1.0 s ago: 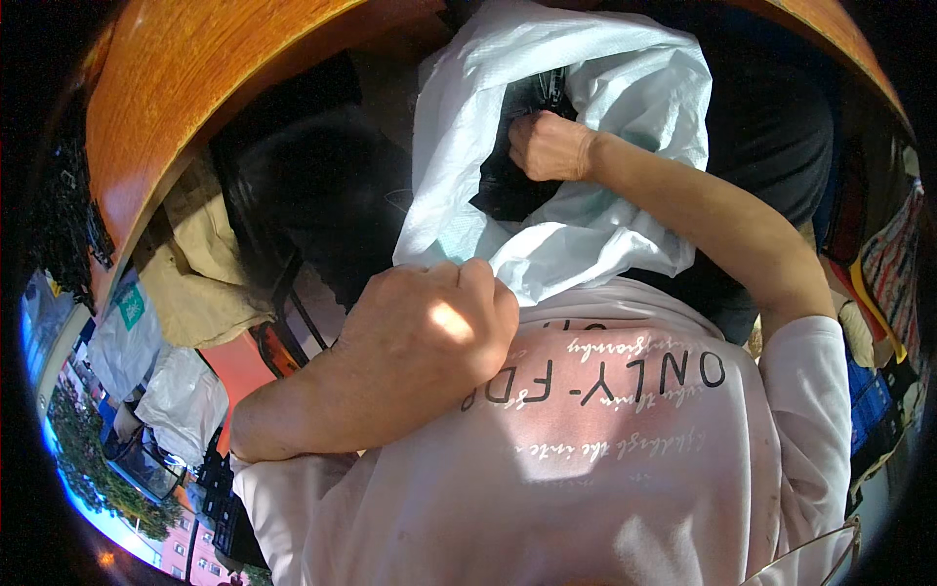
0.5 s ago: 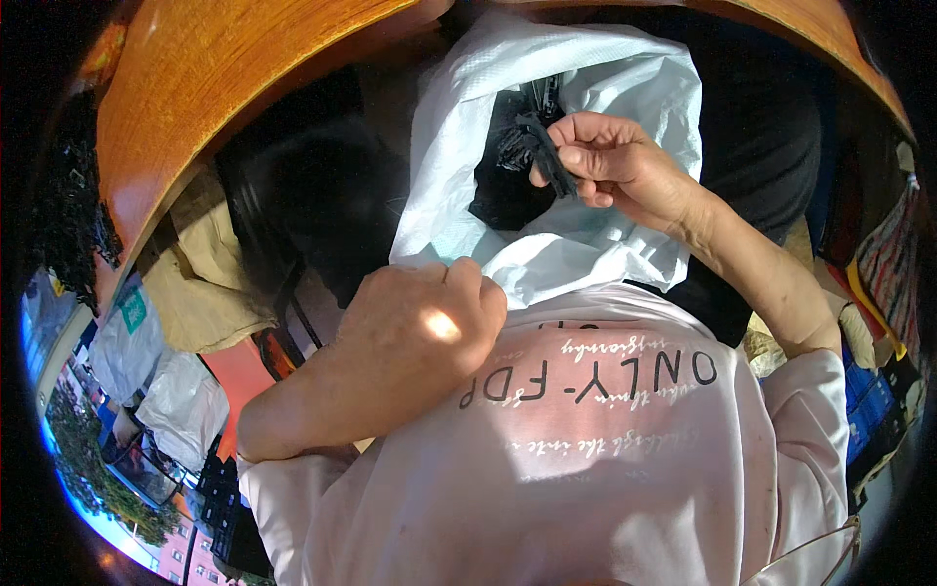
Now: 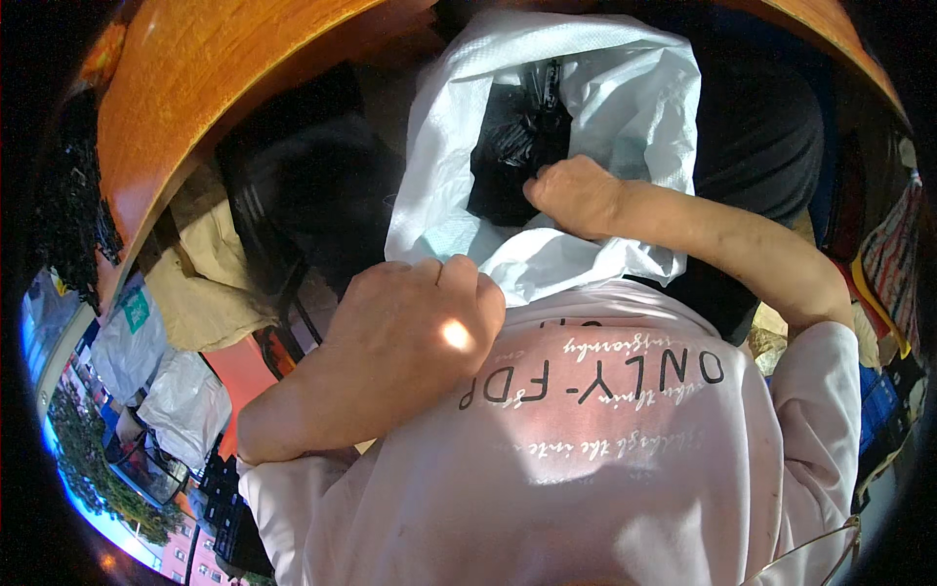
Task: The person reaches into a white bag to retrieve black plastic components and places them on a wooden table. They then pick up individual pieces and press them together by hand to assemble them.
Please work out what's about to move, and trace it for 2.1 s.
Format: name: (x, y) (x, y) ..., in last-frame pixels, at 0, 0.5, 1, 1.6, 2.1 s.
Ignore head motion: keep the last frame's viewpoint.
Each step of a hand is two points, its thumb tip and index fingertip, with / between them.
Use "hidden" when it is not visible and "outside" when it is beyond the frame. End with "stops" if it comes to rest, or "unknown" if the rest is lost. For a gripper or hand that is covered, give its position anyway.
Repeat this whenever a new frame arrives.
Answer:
left hand: (458, 324)/(454, 316) (452, 323)/(448, 315) (445, 315)/(452, 297) (439, 315)/(437, 298) (427, 308)/(446, 290)
right hand: (553, 209)/(548, 200) (526, 168)/(526, 162) (507, 124)/(500, 113) (552, 151)/(546, 152) (533, 156)/(521, 161)

